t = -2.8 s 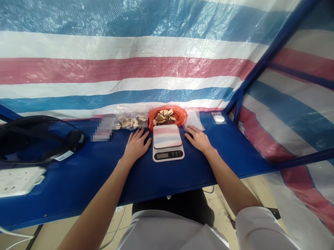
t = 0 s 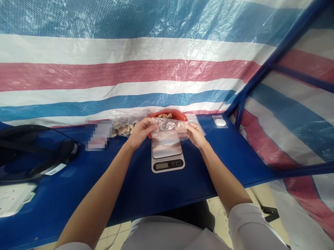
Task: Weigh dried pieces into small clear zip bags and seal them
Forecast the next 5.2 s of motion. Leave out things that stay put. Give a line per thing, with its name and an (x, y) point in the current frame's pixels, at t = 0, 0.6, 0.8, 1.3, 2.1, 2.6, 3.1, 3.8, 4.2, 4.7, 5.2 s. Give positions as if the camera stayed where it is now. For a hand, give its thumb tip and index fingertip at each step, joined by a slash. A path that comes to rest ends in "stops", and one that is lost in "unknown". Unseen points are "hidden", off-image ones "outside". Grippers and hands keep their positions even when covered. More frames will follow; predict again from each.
small clear zip bag: (170, 128) (162, 134) (161, 128) (156, 140) (156, 141) (157, 138) (160, 136) (165, 134) (164, 133) (162, 132) (160, 131)
left hand: (159, 125)/(158, 124) (158, 123)/(158, 119) (154, 122)/(154, 120) (156, 126)/(156, 126) (158, 121)/(157, 129) (161, 124)/(159, 131) (159, 126)/(156, 129) (170, 137)/(161, 117) (169, 136)/(160, 117) (167, 138)/(161, 118) (168, 134)/(162, 121)
right hand: (183, 123)/(177, 124) (162, 125)/(162, 123) (166, 121)/(166, 122) (162, 123)/(160, 121) (160, 128)/(160, 129) (161, 128)/(160, 127) (167, 127)/(165, 127) (166, 127)/(164, 125) (168, 122)/(166, 120) (163, 128)/(162, 127) (161, 127)/(159, 125)

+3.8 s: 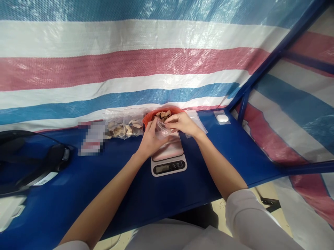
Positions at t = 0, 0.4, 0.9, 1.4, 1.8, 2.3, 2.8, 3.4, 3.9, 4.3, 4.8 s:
small clear zip bag: (164, 134) (163, 133) (161, 133) (159, 132) (156, 133) (148, 131) (151, 126) (150, 126) (150, 127) (153, 131) (152, 133)
pale dried slice: hidden hidden hidden hidden hidden hidden hidden (168, 115) (168, 110) (160, 114) (155, 121)
left hand: (170, 137)/(159, 115) (168, 136)/(158, 116) (166, 138)/(159, 116) (168, 134)/(160, 120) (165, 132)/(158, 119) (156, 126)/(152, 118) (160, 121)/(156, 114) (159, 122)/(154, 113) (160, 124)/(155, 113) (165, 128)/(160, 113) (165, 129)/(160, 112)
right hand: (165, 126)/(163, 125) (167, 121)/(164, 120) (162, 128)/(160, 128) (159, 127)/(157, 125) (159, 126)/(164, 130) (168, 113)/(166, 113) (169, 115)/(165, 113) (169, 117)/(167, 115) (166, 112)/(164, 112) (159, 119)/(157, 120) (157, 123)/(156, 126)

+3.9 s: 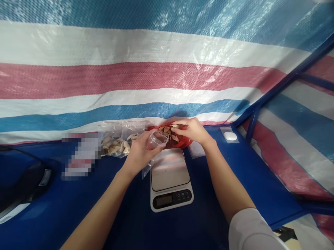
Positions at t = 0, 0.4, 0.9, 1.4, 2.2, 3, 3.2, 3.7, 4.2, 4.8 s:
small clear zip bag: (154, 147) (156, 153) (155, 155) (155, 149) (156, 148) (157, 149) (157, 152) (155, 154) (154, 149) (153, 149)
pale dried slice: (175, 126) (167, 135) (161, 142) hidden hidden hidden hidden hidden hidden hidden
left hand: (165, 145)/(160, 130) (171, 150)/(166, 131) (172, 151)/(166, 130) (167, 146)/(162, 129) (167, 146)/(161, 129) (169, 147)/(164, 130) (171, 150)/(168, 132) (172, 153)/(169, 136) (165, 146)/(160, 130) (164, 145)/(159, 130)
right hand: (173, 129)/(170, 129) (166, 142)/(163, 141) (163, 145)/(162, 148) (175, 135)/(171, 134) (174, 135)/(176, 136) (173, 136)/(170, 133) (169, 141)/(165, 139) unknown

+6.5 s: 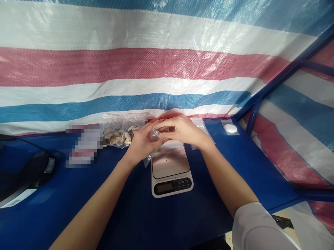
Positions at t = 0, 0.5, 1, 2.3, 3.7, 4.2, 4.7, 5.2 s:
small clear zip bag: (153, 144) (165, 143) (172, 148) (171, 145) (176, 147) (175, 153) (158, 153) (140, 151)
left hand: (167, 139)/(164, 124) (177, 146)/(172, 124) (165, 159)/(163, 141) (149, 164)/(148, 149) (163, 161)/(165, 148) (184, 160)/(175, 128) (169, 151)/(164, 134) (153, 146)/(150, 134)
right hand: (161, 134)/(155, 134) (170, 139)/(167, 142) (189, 147)/(188, 147) (196, 154)/(192, 144) (190, 146)/(186, 138) (181, 153)/(177, 143) (169, 149)/(164, 138) (167, 134)/(161, 135)

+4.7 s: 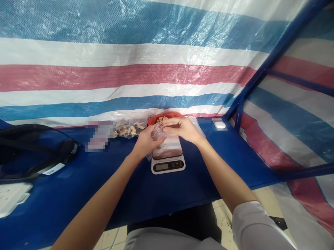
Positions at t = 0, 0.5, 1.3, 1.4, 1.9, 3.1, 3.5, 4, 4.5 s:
small clear zip bag: (156, 138) (143, 138) (143, 134) (143, 134) (144, 135) (150, 136) (150, 135) (159, 134) (169, 137)
round brown dried slice: hidden (159, 126) (159, 126) (159, 126) (159, 126) (155, 127) (160, 130) (165, 135) (170, 139)
left hand: (165, 137)/(161, 125) (153, 132)/(151, 125) (151, 129)/(149, 122) (151, 130)/(150, 123) (152, 130)/(152, 123) (160, 133)/(161, 123) (160, 133)/(161, 123) (165, 137)/(162, 121) (159, 143)/(160, 133)
right hand: (163, 131)/(160, 124) (164, 127)/(160, 127) (160, 128)/(157, 130) (161, 127)/(158, 128) (162, 126)/(158, 127) (157, 128)/(160, 134) (156, 127)/(154, 130) (164, 129)/(163, 130) (180, 135)/(180, 136)

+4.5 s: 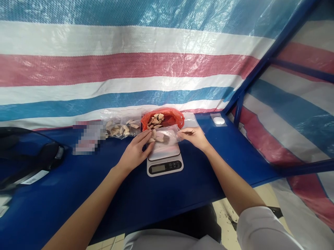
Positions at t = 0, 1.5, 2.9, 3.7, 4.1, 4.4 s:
small clear zip bag: (165, 137) (164, 134) (166, 139) (159, 137) (157, 137) (160, 137)
left hand: (154, 144)/(155, 133) (140, 152)/(139, 141) (155, 143)/(157, 134) (163, 126)/(164, 119) (160, 124)/(160, 125) (155, 123)/(152, 126)
right hand: (177, 134)/(177, 135) (185, 144)/(182, 135) (178, 135)/(178, 130) (169, 130)/(167, 127) (169, 123)/(166, 121) (170, 120)/(169, 118)

